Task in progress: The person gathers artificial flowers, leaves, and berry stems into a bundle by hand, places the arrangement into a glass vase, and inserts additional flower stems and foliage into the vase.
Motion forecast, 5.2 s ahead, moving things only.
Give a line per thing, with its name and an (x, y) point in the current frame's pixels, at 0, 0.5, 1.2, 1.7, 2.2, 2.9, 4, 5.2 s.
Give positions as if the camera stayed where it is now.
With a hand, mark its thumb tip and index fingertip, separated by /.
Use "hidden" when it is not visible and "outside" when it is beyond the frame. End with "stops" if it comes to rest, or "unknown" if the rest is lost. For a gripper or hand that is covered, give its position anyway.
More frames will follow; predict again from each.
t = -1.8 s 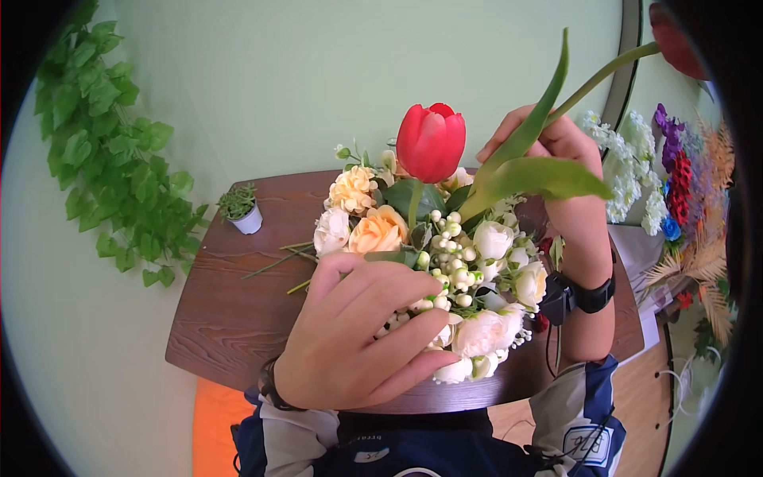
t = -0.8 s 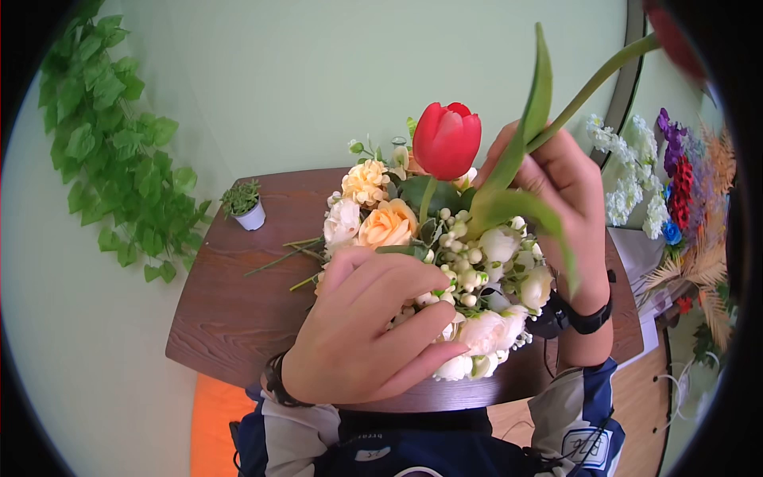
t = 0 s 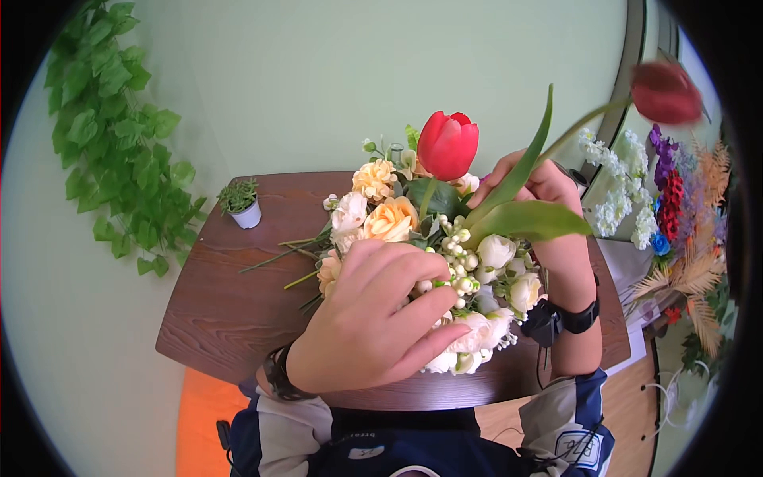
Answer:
dark red tulip: (570, 134) (577, 132) (542, 135) (525, 134) (501, 128) (551, 131) (543, 134) (572, 178)
white and peach flower bouquet: (432, 260) (436, 251) (448, 260) (444, 262) (444, 262) (446, 260) (445, 259) (453, 259)
left hand: (448, 326)/(448, 300) (427, 294)/(461, 240) (406, 292)/(445, 253) (402, 289)/(435, 250) (404, 291)/(437, 251) (405, 285)/(438, 251) (421, 273)/(445, 235) (451, 267)/(448, 243)
right hand: (509, 175)/(491, 173) (514, 180)/(502, 177) (509, 178)/(499, 170) (491, 186)/(479, 174) (482, 200)/(464, 185) (492, 225)/(464, 216) (495, 227)/(506, 180) (475, 215)/(466, 199)

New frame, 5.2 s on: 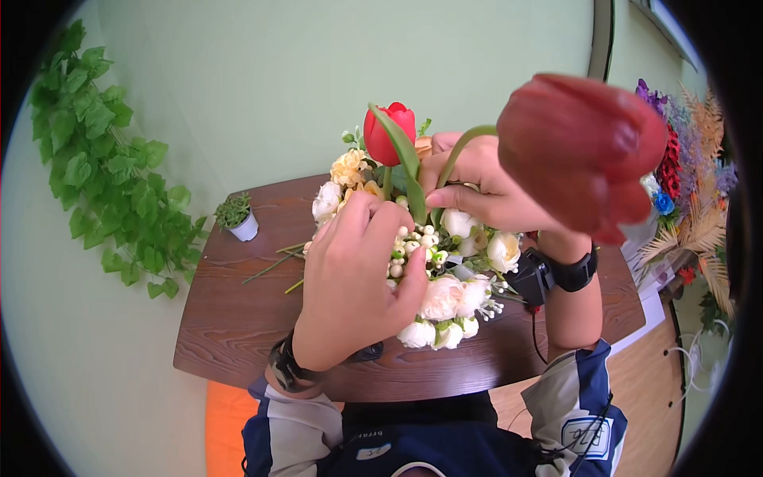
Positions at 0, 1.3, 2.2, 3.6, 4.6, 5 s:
dark red tulip: (531, 143) (564, 144) (506, 133) (525, 151) (500, 143) (527, 165)
bright red tulip: (389, 136) (389, 136) (389, 136) (390, 138) (374, 133) (382, 133)
left hand: (413, 253)/(405, 230) (403, 245)/(395, 229) (405, 248)/(397, 231) (387, 177)/(388, 169) (402, 184)/(396, 160) (417, 183)/(396, 173)
right hand: (431, 198)/(419, 183) (467, 166)/(460, 184) (430, 191)/(440, 206) (448, 176)/(446, 178) (433, 186)/(439, 191) (423, 187)/(442, 191)

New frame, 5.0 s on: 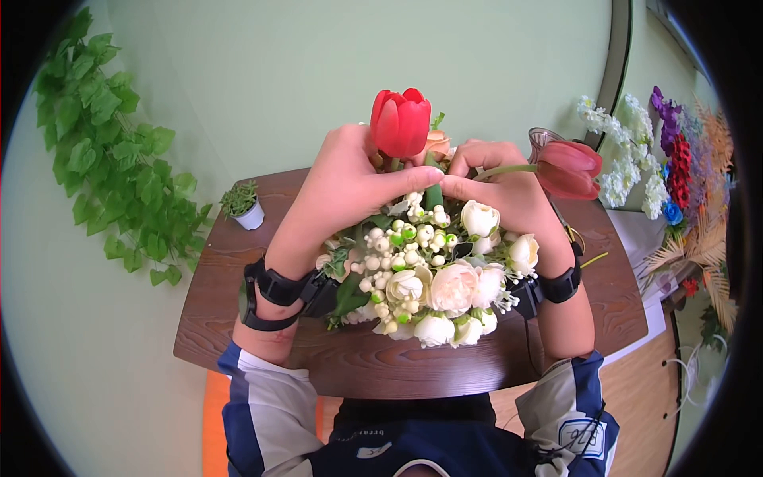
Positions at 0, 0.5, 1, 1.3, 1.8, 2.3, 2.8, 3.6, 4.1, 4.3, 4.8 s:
dark red tulip: (546, 168) (542, 166) (538, 169) (534, 170) (528, 176) (523, 176) (539, 183) (516, 177) (520, 184) (520, 177) (519, 167)
bright red tulip: (399, 126) (392, 124) (394, 125) (382, 126) (362, 126) (359, 121) (377, 120) (393, 123) (396, 117) stops
left hand: (432, 180)/(411, 169) (428, 181)/(410, 168) (426, 180)/(412, 174) (420, 168)/(412, 171) (412, 146)/(398, 152) (403, 133)/(408, 151) (380, 158)/(381, 150) (368, 196)/(380, 200) (351, 193)/(367, 201) (299, 190)/(364, 188) (326, 213)/(381, 202)
right hand: (438, 184)/(457, 189) (456, 183)/(451, 180) (453, 184)/(442, 181) (448, 189)/(441, 182) (446, 195)/(442, 186) (449, 195)/(442, 184) (470, 195)/(466, 184) (453, 193)/(451, 184) (480, 194)/(479, 176) (487, 185)/(489, 152) (494, 171)/(494, 145)

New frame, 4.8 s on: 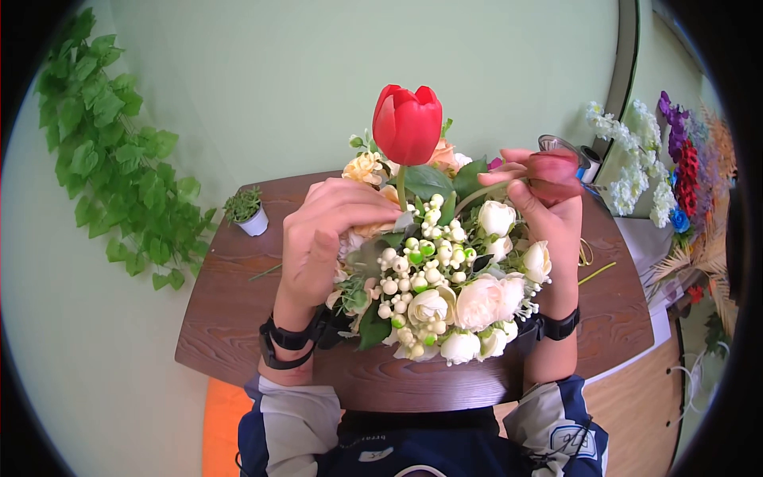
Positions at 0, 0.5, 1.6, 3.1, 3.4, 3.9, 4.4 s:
dark red tulip: (534, 179) (541, 194) (525, 186) (543, 187) (538, 176) stops
left hand: (329, 230)/(388, 215) (310, 233)/(375, 205) (371, 238)/(392, 219) (364, 204)/(363, 171) (363, 200)/(364, 170) (368, 202)/(368, 170) (372, 210)/(370, 174)
right hand: (508, 183)/(507, 155) (521, 213)/(535, 149) (541, 196)/(534, 178) (572, 195)/(566, 188) (530, 271)/(518, 226) (492, 283)/(491, 234) (483, 264)/(479, 216)

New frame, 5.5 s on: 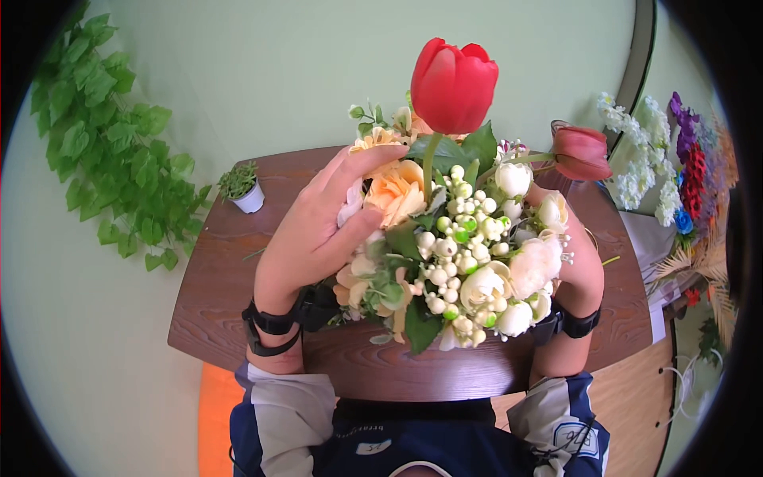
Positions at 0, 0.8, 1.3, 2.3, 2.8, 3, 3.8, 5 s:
white and peach flower bouquet: (451, 227) (446, 221) (442, 229) (389, 200) (394, 199) (395, 201) (390, 196) (390, 196)
yellow tulip: hidden hidden hidden (501, 227) (494, 231) (493, 230) (548, 186) (480, 222)
left hand: (376, 205)/(389, 150) (323, 219)/(341, 169) (336, 230)/(355, 154) (295, 206)/(305, 160) (294, 205)/(306, 158) (294, 204)/(306, 157) (257, 192)/(269, 149) (467, 344)/(457, 340)
right hand: (502, 255)/(496, 186) (551, 240)/(537, 198) (456, 237)/(445, 202) (423, 248)/(411, 213) (493, 214)/(489, 211) (495, 227)/(490, 221) (568, 179)/(575, 161) (556, 236)/(588, 132)

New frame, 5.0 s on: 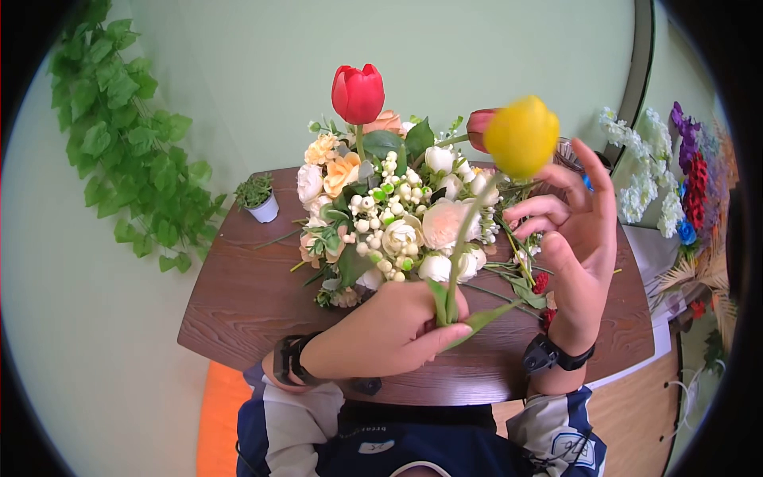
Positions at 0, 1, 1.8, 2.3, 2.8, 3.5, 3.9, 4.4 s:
yellow tulip: (471, 227) (193, 208) (192, 181) (228, 36) (270, 44) (340, 47) (367, 45) (372, 39)
left hand: (463, 339)/(454, 336) (189, 228)/(215, 189) (182, 179)/(196, 157) (196, 39)/(216, 26) (262, 44)/(274, 33) (349, 79)/(357, 64) (370, 80)/(383, 65) (376, 77)/(387, 63)
right hand: (537, 238)/(570, 146) (476, 324)/(467, 297) (464, 330)/(456, 303) (457, 331)/(448, 307) (447, 327)/(447, 307) (437, 326)/(436, 304) (437, 324)/(437, 305) (437, 321)/(443, 305)

